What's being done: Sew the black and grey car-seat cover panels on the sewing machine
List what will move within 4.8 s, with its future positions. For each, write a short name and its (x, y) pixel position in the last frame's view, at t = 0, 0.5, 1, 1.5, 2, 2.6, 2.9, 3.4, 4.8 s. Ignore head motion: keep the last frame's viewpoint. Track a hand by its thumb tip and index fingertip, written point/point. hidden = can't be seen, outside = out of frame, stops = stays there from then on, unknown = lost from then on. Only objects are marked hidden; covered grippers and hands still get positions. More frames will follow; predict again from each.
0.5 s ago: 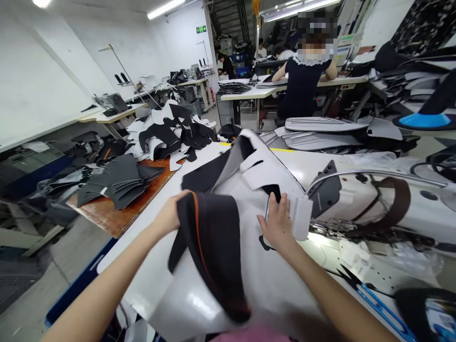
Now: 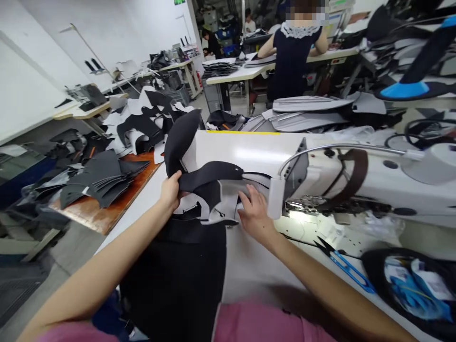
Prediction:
black seat-cover panel with orange piping: (196, 214) (207, 218) (206, 228) (191, 234) (178, 233) (181, 229) (193, 219) (229, 234) (224, 222)
blue thread snips: (348, 267) (348, 267) (348, 267) (334, 255) (280, 212) (363, 282) stops
left hand: (184, 172)/(185, 175) (259, 190)/(268, 180) (264, 187)/(265, 190) (251, 190)/(256, 191) (201, 182)/(205, 179) (169, 183)/(160, 176) (164, 141)/(152, 131) (239, 167)/(243, 171) (277, 198)/(278, 191)
right hand: (243, 207)/(240, 193) (255, 229)/(254, 236) (359, 208)/(391, 172) (353, 269)/(343, 266) (275, 218)/(281, 213) (295, 256)/(295, 241) (243, 260)/(236, 247) (260, 233)/(249, 212) (293, 240)/(276, 225)

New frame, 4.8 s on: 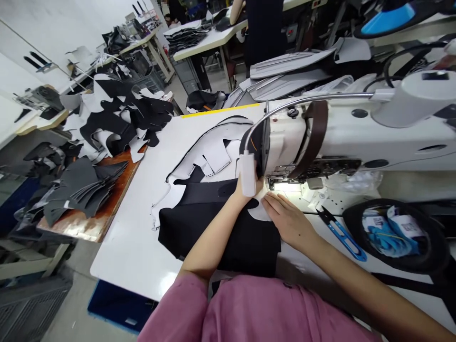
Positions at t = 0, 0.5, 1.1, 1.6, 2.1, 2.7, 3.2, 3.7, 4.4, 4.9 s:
black seat-cover panel with orange piping: (210, 209) (214, 206) (217, 203) (215, 193) (213, 192) (213, 185) (211, 182) (211, 179) stops
left hand: (260, 175)/(261, 168) (261, 174)/(265, 173) (266, 185)/(261, 173) (263, 189)/(263, 175) (268, 205)/(275, 198) (267, 190)/(268, 192) (265, 186)/(270, 186) (267, 185)/(268, 190) (264, 181)/(265, 184) (267, 186)/(265, 192)
right hand: (278, 213)/(261, 201) (284, 210)/(269, 198) (280, 212)/(268, 199) (283, 220)/(271, 213) (275, 235)/(265, 226) (271, 213)/(263, 206) (270, 207)/(263, 200) (269, 213)/(260, 205) (271, 210)/(261, 201) (251, 226)/(252, 206)

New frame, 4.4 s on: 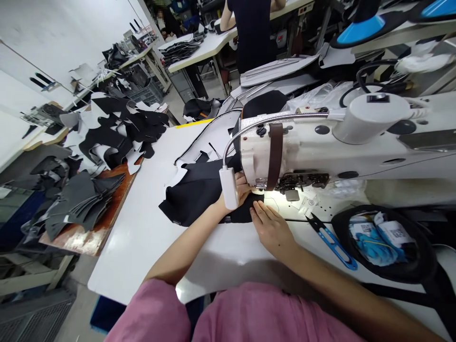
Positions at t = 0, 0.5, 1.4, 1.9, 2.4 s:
black seat-cover panel with orange piping: (202, 188) (203, 188) (212, 195) (205, 196) (131, 211)
left hand: (252, 190)/(254, 193) (256, 195)/(255, 200) (214, 169)/(221, 165) (188, 141)/(186, 142) (128, 167)/(125, 169)
right hand: (260, 219)/(251, 210) (241, 236)/(242, 215) (243, 234)/(243, 209) (222, 214)/(211, 198) (144, 241)/(141, 231)

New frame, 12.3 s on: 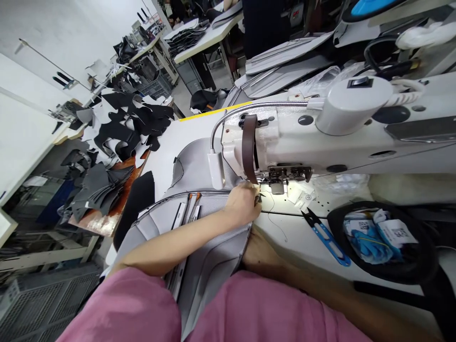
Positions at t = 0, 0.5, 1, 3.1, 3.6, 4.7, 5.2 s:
black seat-cover panel with orange piping: (138, 199) (138, 197) (133, 211) (129, 223) (139, 235) (136, 237) (132, 235)
grey ribbed seat-cover panel: (194, 247) (193, 245) (198, 249) (192, 256) (201, 240) (196, 237) (190, 241)
left hand: (255, 202)/(254, 201) (251, 201)/(252, 197) (260, 199)/(255, 197) (253, 202)/(254, 196) (257, 197)/(256, 193) (244, 224)/(256, 204) (239, 212)/(254, 212)
right hand: (236, 247)/(229, 247) (247, 248)/(240, 245) (271, 242)/(260, 245) unknown

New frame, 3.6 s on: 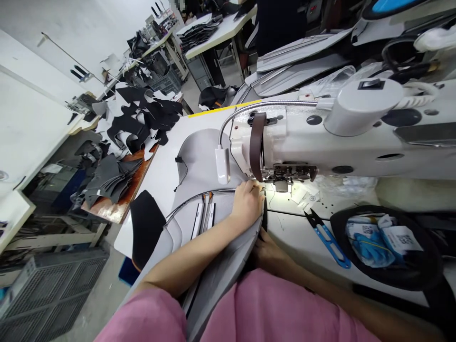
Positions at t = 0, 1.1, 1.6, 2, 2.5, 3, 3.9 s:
black seat-cover panel with orange piping: (146, 223) (143, 224) (140, 222) (138, 226) (138, 224) (146, 223) (135, 236)
grey ribbed seat-cover panel: (203, 233) (199, 229) (194, 232) (199, 250) (195, 251) (203, 225) (202, 212)
left hand: (260, 196)/(259, 192) (246, 220)/(259, 203) (241, 208)/(256, 209) (244, 218)/(261, 204) (242, 217)/(260, 209) (253, 209)/(262, 194) (231, 245)/(256, 227)
right hand: (247, 250)/(247, 257) (244, 249)/(232, 240) (242, 220)/(240, 205) unknown

